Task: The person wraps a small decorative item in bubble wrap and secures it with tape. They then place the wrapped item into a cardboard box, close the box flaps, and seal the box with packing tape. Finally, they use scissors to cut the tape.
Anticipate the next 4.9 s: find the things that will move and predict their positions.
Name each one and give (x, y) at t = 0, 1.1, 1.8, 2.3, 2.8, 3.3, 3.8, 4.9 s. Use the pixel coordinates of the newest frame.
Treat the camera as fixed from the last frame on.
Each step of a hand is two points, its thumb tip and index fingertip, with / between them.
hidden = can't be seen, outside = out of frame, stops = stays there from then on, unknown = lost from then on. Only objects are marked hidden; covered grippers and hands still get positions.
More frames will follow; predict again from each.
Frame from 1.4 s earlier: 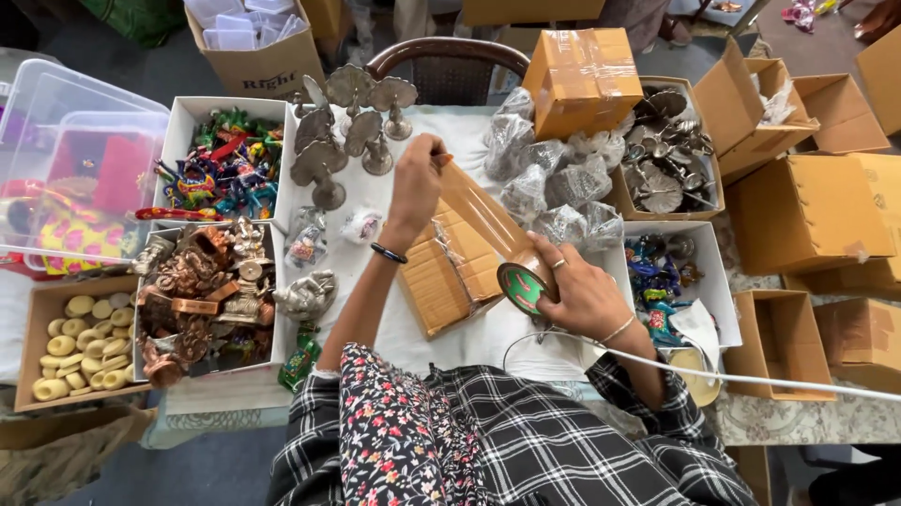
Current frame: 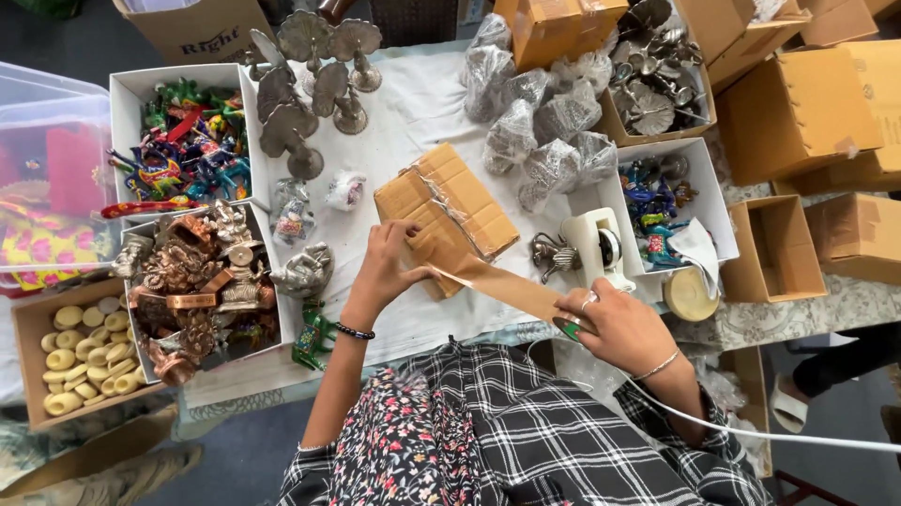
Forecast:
brown packing tape roll: (580, 318) (525, 316) (521, 296) (527, 194) (458, 47) (463, 37) (461, 56) (466, 61)
left hand: (437, 273)/(417, 227) (404, 123)/(414, 134) (387, 113)/(395, 141) (374, 125)/(380, 132) (371, 145)/(370, 136) (376, 147)/(360, 141) (404, 121)/(342, 63) (402, 123)/(388, 116)
right hand: (574, 327)/(559, 303) (526, 344)/(510, 290) (516, 310)/(512, 268) (520, 188)/(520, 149) (433, 17)/outside (441, 7)/outside (436, 34)/(428, 14) (442, 36)/(434, 11)

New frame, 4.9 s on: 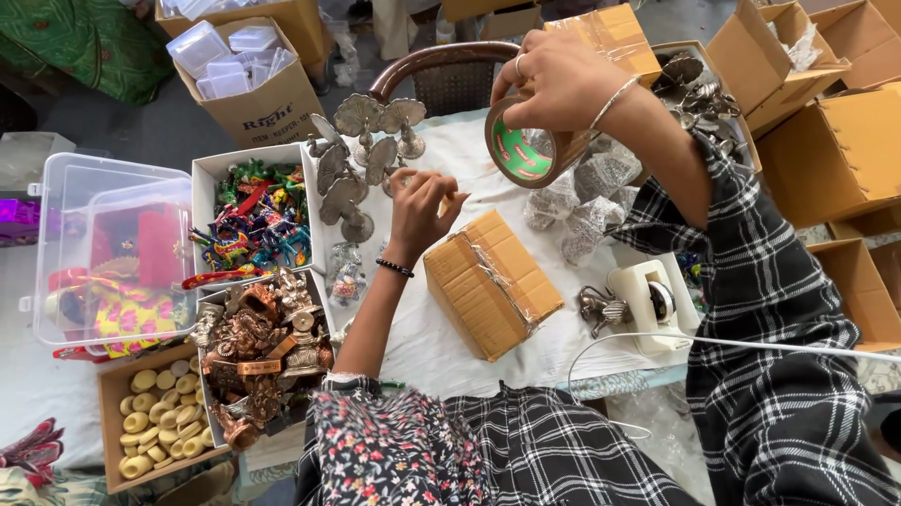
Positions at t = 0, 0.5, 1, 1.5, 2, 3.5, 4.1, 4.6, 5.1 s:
brown packing tape roll: (534, 141) (532, 138) (560, 106) (611, 132) (633, 151) (721, 218) (684, 278) (679, 305) (634, 338)
left hand: (466, 194)/(453, 189) (449, 204)/(443, 193) (443, 244)/(443, 229) (451, 262)/(454, 260) (489, 284)/(481, 290) (603, 174)/(603, 183) (605, 293)/(591, 208) (607, 274)/(622, 247) (567, 241)/(593, 253)
right hand: (511, 121)/(501, 98) (511, 118)/(501, 98) (546, 74)/(534, 71) (597, 101)/(597, 104) (623, 119)/(618, 121) (718, 205)/(719, 179) (687, 272)/(700, 249) (686, 302)/(698, 279) (632, 355)/(644, 328)

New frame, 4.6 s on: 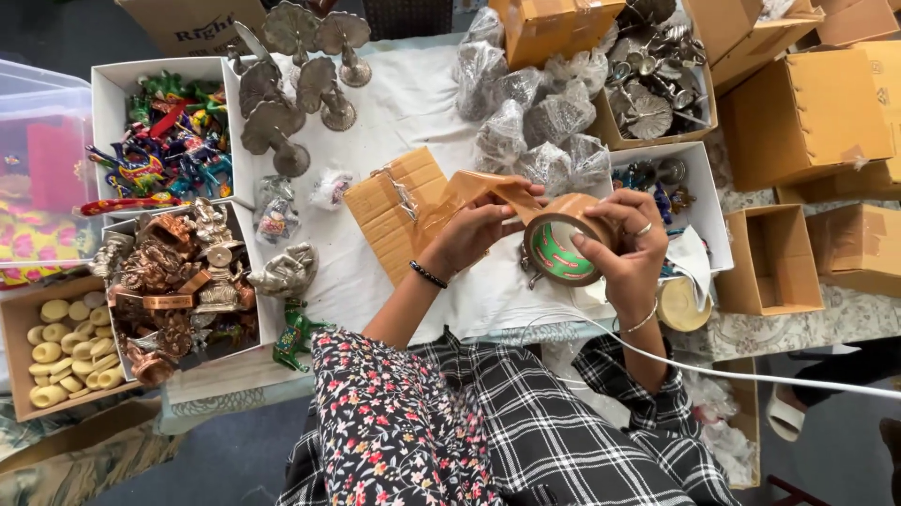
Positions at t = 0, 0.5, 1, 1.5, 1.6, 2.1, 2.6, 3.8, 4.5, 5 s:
small cardboard box: (401, 214) (401, 214) (401, 214) (401, 214) (401, 214) (401, 214) (401, 214) (470, 199) stops
brown packing tape roll: (570, 242) (530, 276) (512, 311) (515, 307) (515, 284) (484, 232) (434, 303) (449, 174) (373, 185) (365, 191)
left hand: (509, 209)/(528, 182) (473, 174)/(501, 189) (476, 215)/(498, 234) (465, 187)/(504, 210) (450, 167)/(493, 183) (373, 98)/(405, 109) (372, 157)/(397, 138) (367, 209)/(373, 193) (388, 204)/(389, 206) (400, 204)/(404, 209)
right hand: (577, 238)/(590, 214) (529, 293)/(539, 266) (503, 332)/(505, 306) (499, 318)/(509, 287) (506, 305)/(522, 274) (482, 252)/(488, 210) (446, 306)/(457, 273) (463, 165)/(431, 159) (384, 185)/(348, 181) (367, 193)/(344, 186)

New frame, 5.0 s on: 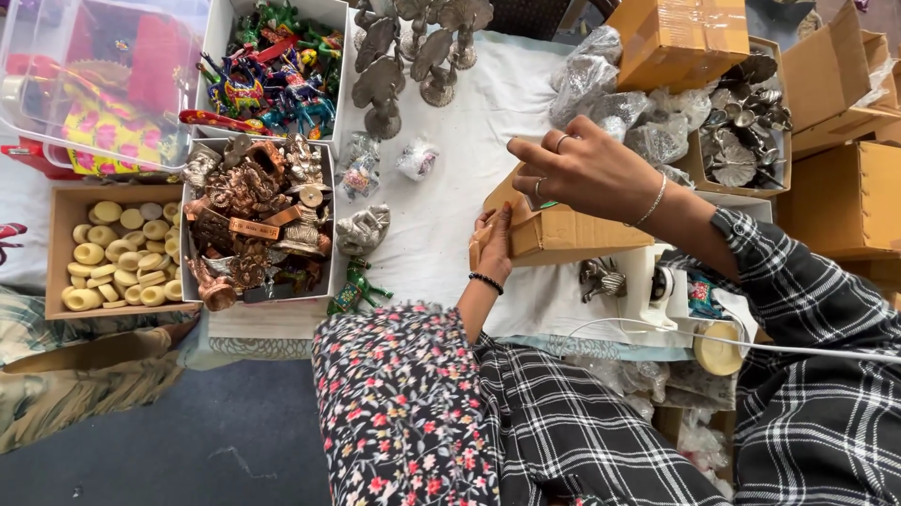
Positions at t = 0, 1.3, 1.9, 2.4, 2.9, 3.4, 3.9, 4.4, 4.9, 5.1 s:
small cardboard box: (566, 218) (570, 209) (576, 207) (588, 203) (566, 210) (573, 215) (577, 216) (589, 212) (609, 211) (602, 205)
brown packing tape roll: (542, 187) (530, 195) (441, 225) (493, 204) (578, 196) (660, 196) (661, 212) (739, 193) (662, 221) (660, 225)
left hand: (506, 204)/(497, 209) (575, 221)/(538, 187) (489, 191)/(475, 162) (576, 203)/(525, 152) (577, 231)/(536, 163) (574, 233)/(540, 165) (575, 234)/(541, 165) (579, 239)/(545, 166) (622, 248)/(596, 189) (631, 273)/(621, 198)
right hand: (542, 189)/(522, 176) (529, 199)/(513, 183) (545, 259)/(551, 185) (545, 265)/(549, 190) (593, 213)/(613, 158) (673, 189)/(667, 148) (670, 207)/(675, 172) (731, 177)/(739, 165) (664, 221)/(662, 198) (657, 227)/(654, 208)

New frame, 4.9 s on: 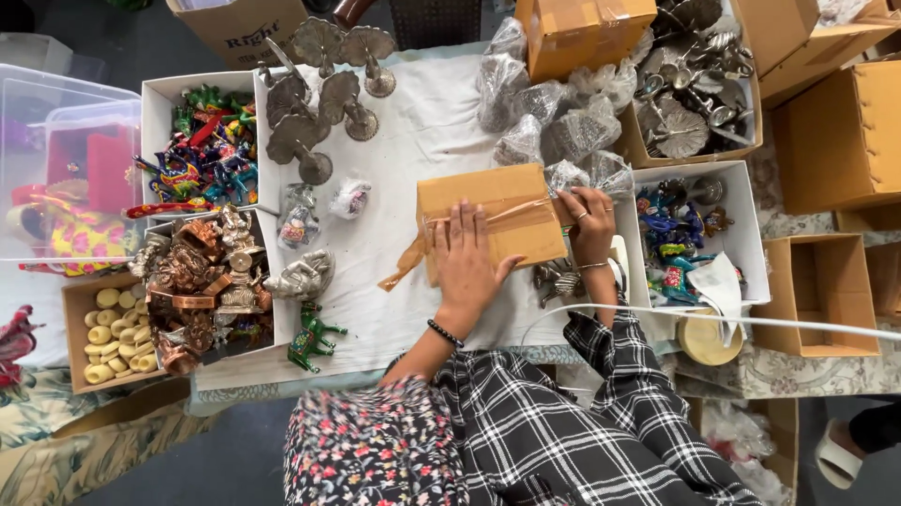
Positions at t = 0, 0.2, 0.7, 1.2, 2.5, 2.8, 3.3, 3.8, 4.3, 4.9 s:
small cardboard box: (490, 222) (487, 214) (444, 199) (426, 183) (402, 181) stops
brown packing tape roll: (569, 212) (567, 218) (519, 267) (492, 269) (431, 263) (430, 264) (411, 277) (425, 274) (432, 288) (418, 280)
blue-handled scissors: hidden hidden hidden hidden (681, 192) (681, 192) (681, 192) (653, 203) (531, 262) (445, 259)
teal painted animal figurine: hidden hidden hidden hidden (690, 233) (715, 219) (710, 237) (688, 228) stops
white cloth: (718, 288) (718, 288) (718, 288) (718, 288) (737, 254) (714, 260) stops
left hand: (521, 253)/(472, 203) (542, 275)/(512, 201) (459, 255)/(499, 225) (458, 263)/(483, 251) (437, 279)/(429, 283) (432, 283)/(421, 279) (408, 303)/(406, 296) (423, 293)/(427, 289) (427, 293)/(409, 277) (415, 288)/(405, 272)
right hand: (574, 211)/(561, 189) (567, 219)/(554, 202) (549, 282)/(538, 260) (600, 288)/(590, 277) (685, 247)/(697, 207) (736, 209)/(743, 201) (735, 222)/(738, 210) (647, 213)/(663, 199) (536, 281)/(524, 251) (462, 264)/(452, 252)

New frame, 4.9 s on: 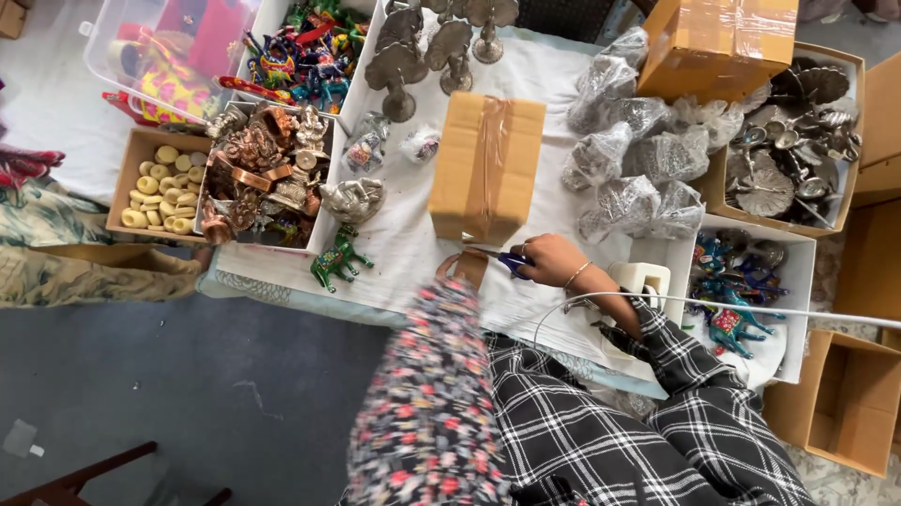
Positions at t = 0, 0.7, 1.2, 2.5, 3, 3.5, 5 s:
small cardboard box: (487, 167) (487, 167) (488, 165) (514, 164) (491, 202) (490, 200) (478, 186)
brown packing tape roll: (466, 268) (424, 279) (402, 270) (412, 189) (408, 193) (407, 223) hidden
blue-handled scissors: (504, 259) (518, 288) (508, 282) (508, 282) (533, 301) (548, 315) (534, 293)
left hand: (459, 275)/(455, 257) (423, 269)/(422, 260) (402, 261)/(404, 254) (465, 250)/(449, 198) (415, 204)/(430, 193) (486, 191)/(494, 153) (453, 155)/(463, 152)
right hand: (518, 270)/(512, 255) (522, 283)/(527, 281) (458, 211)/(476, 176) (523, 253)/(557, 215) (521, 314)/(532, 301) (544, 328)/(550, 315) (533, 297)/(547, 278)

